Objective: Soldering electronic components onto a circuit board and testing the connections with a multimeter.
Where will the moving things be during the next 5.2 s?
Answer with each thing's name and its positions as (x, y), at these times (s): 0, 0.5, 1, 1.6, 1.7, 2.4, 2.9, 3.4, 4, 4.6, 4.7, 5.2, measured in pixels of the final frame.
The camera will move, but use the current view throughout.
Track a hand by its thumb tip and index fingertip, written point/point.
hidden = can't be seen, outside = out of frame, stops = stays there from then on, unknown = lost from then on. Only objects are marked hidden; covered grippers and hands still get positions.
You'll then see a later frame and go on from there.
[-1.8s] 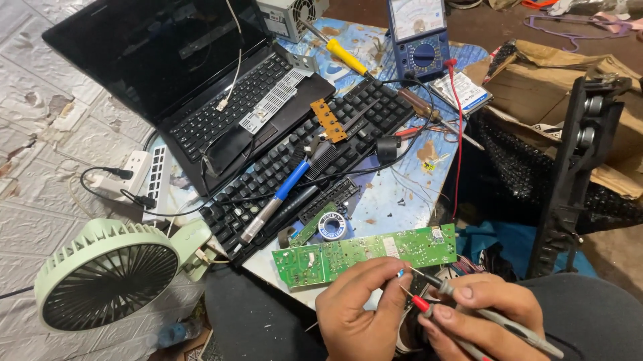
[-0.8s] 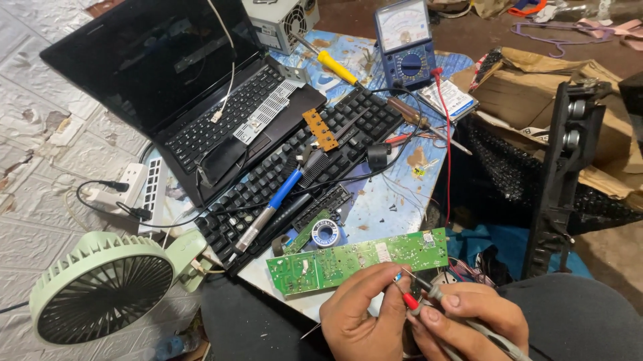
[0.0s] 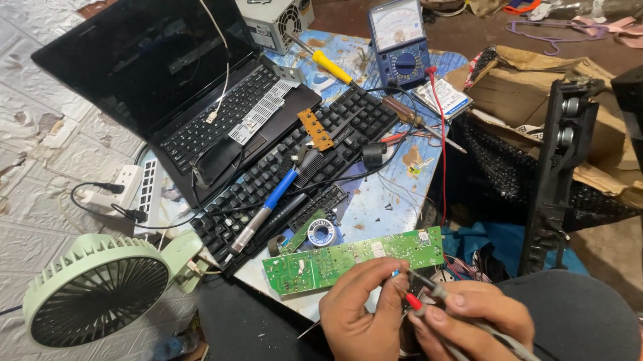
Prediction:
small blue electronic component: (395, 273) (392, 277) (393, 279) (391, 279) (391, 278) (393, 279) (391, 283) (385, 283) (355, 283) (372, 281) (375, 284) (392, 304)
pair of red and black multimeter probes: (452, 312) (456, 309) (455, 309) (453, 310) (452, 311) (456, 310) (473, 307) (475, 302) (449, 306) (462, 310) (469, 314) (476, 305)
left hand: (400, 271)/(402, 264) (387, 275)/(407, 273) (387, 279)/(404, 271) (387, 279)/(407, 273) (387, 278)/(406, 272) (394, 277)/(405, 271) (397, 287)/(397, 276) (382, 283)/(393, 284) (354, 285)/(364, 283) (366, 279)/(376, 277) (371, 282)/(379, 280) (390, 300)/(403, 309)
right hand: (413, 313)/(428, 309) (417, 320)/(430, 304) (418, 321)/(427, 307) (416, 320)/(425, 306) (416, 319)/(425, 304) (416, 319)/(426, 309) (428, 316)/(443, 302) (433, 315)/(443, 302) (411, 316)/(420, 295) (418, 316)/(436, 299) (423, 323)/(436, 314) (447, 330)/(456, 317)

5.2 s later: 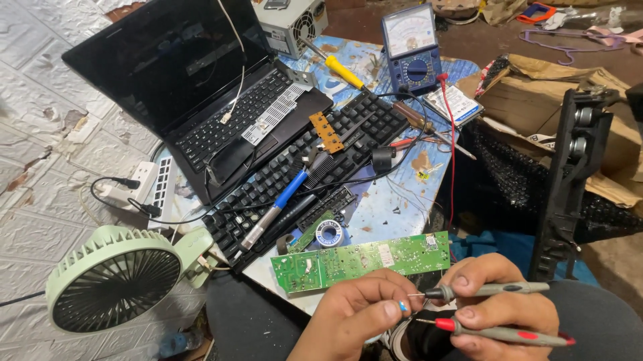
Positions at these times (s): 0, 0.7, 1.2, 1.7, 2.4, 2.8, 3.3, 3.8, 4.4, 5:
small blue electronic component: (402, 306) (402, 276) (411, 260) (413, 258) (411, 259) (411, 261) (411, 261) (412, 260) (415, 260) (412, 267)
pair of red and black multimeter probes: (486, 310) (472, 313) (461, 304) (463, 300) (463, 300) (462, 301) (462, 301) (462, 301) (466, 302) (505, 296)
left hand: (399, 302)/(412, 311) (399, 279)/(400, 274) (407, 264)/(412, 263) (407, 260)/(413, 255) (407, 260)/(411, 257) (406, 262)/(413, 261) (406, 263)/(413, 261) (407, 263)/(413, 262) (408, 263)/(414, 260) (410, 269)/(420, 273)
right hand: (457, 334)/(466, 321) (432, 315)/(449, 303) (421, 307)/(442, 298) (426, 296)/(441, 291) (427, 297)/(438, 288) (424, 303)/(440, 288) (425, 301)/(438, 286) (427, 299)/(437, 290) (428, 299)/(440, 288) (467, 313)/(478, 299)

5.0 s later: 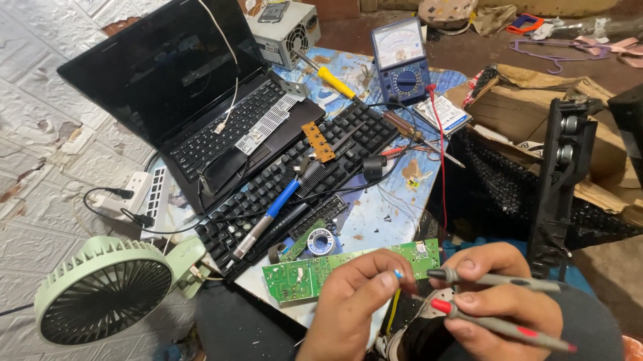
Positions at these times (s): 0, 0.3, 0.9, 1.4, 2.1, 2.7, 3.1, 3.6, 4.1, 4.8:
small blue electronic component: (398, 274) (401, 300) (408, 302) (407, 303) (409, 301) (411, 300) stops
pair of red and black multimeter probes: (486, 301) (473, 295) (473, 292) stops
left hand: (395, 275)/(406, 280) (398, 302)/(419, 309) (404, 301)/(425, 305) (405, 305)/(423, 315) (405, 299)/(424, 309) (407, 296)/(423, 308) (407, 295)/(424, 307) stops

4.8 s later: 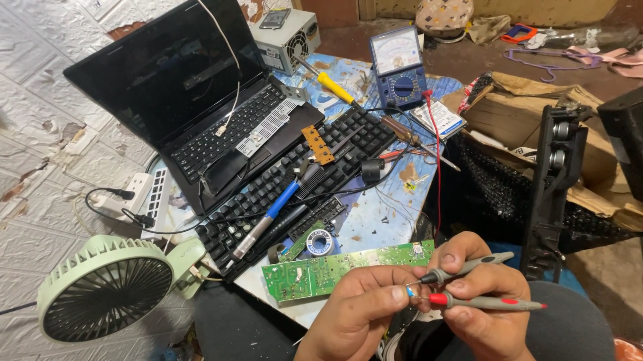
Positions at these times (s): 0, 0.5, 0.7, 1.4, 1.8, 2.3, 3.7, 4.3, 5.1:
pair of red and black multimeter probes: (471, 285) (471, 286) (471, 286) (470, 284) (472, 280) (525, 170) (441, 70) (438, 71) (472, 61)
left hand: (406, 292)/(425, 300) (406, 291)/(424, 303) (405, 290)/(424, 302) (404, 290)/(425, 299) (405, 288)/(421, 296) (400, 169)/(397, 178) (407, 88)/(407, 93) (406, 84)/(401, 95) (406, 101)/(414, 106)
right hand: (454, 308)/(456, 292) (454, 309)/(455, 293) (453, 305)/(455, 291) (451, 306)/(453, 292) (454, 300)/(456, 287) (511, 168)/(511, 155) (438, 64)/(442, 62) (435, 63)/(438, 63) (457, 60)/(458, 53)

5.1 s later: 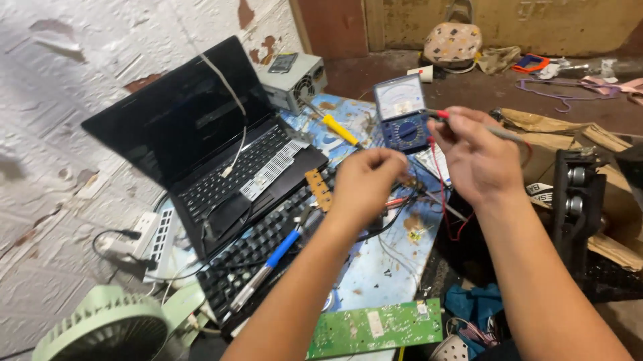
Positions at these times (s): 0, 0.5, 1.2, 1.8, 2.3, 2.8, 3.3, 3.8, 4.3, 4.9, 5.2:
small blue electronic component: hidden (395, 292) (390, 319) (390, 324) (389, 324) (372, 288) (367, 287) (365, 285) (361, 286) (362, 284) (360, 280)
pair of red and black multimeter probes: (470, 123) (458, 292) (444, 303) (445, 305) (443, 302) (434, 315) (432, 319) (430, 318) (426, 318) (425, 316) (433, 317)
left hand: (401, 164)/(410, 168) (393, 296)/(400, 308) (388, 320)/(398, 329) (387, 324)/(400, 334) (386, 326)/(399, 338) (369, 292)/(374, 288) (364, 293)/(373, 286) (361, 291)/(370, 285) (356, 292)/(362, 288) (358, 290)/(362, 289) (358, 284)/(360, 281)
right hand: (455, 121)/(455, 115) (445, 320)/(443, 301) (441, 330)/(435, 315) (445, 335)/(438, 318) (441, 330)/(436, 313) (408, 327)/(419, 307) (401, 328)/(414, 315) (392, 323)/(410, 313) (388, 326)/(405, 312) (387, 324)/(405, 310) (393, 319)/(413, 308)

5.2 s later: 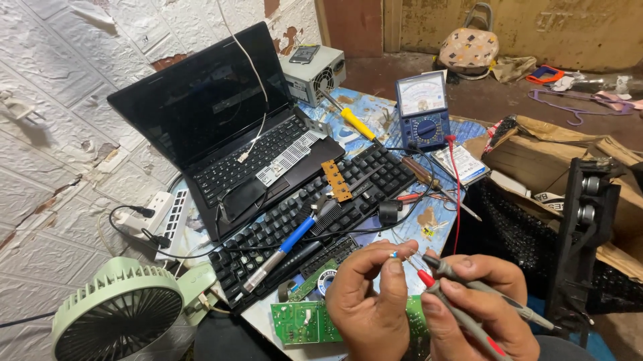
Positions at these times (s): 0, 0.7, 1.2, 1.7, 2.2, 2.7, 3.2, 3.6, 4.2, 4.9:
small blue electronic component: (394, 255) (394, 256) (393, 256) (400, 256) (417, 291) (419, 289) (419, 289) (421, 285) (343, 299) outside
pair of red and black multimeter probes: (466, 293) (456, 294) (455, 293) (476, 291) (481, 281) (479, 281) (480, 280) (479, 277) (511, 275) (514, 269)
left hand: (393, 259)/(394, 256) (394, 262)/(399, 260) (393, 262)/(398, 259) (398, 261)/(408, 262) (414, 292)/(426, 300) (416, 289)/(429, 302) (418, 290)/(432, 298) (418, 287)/(431, 289) (338, 297)/(347, 300) outside
right hand: (425, 294)/(446, 284) (415, 295)/(432, 281) (413, 297)/(432, 281) (438, 299)/(452, 280) (473, 306)/(470, 287) (472, 308)/(468, 289) (471, 308)/(470, 289) (474, 306)/(470, 288) (536, 273)/(503, 281) (495, 275)/(505, 233)

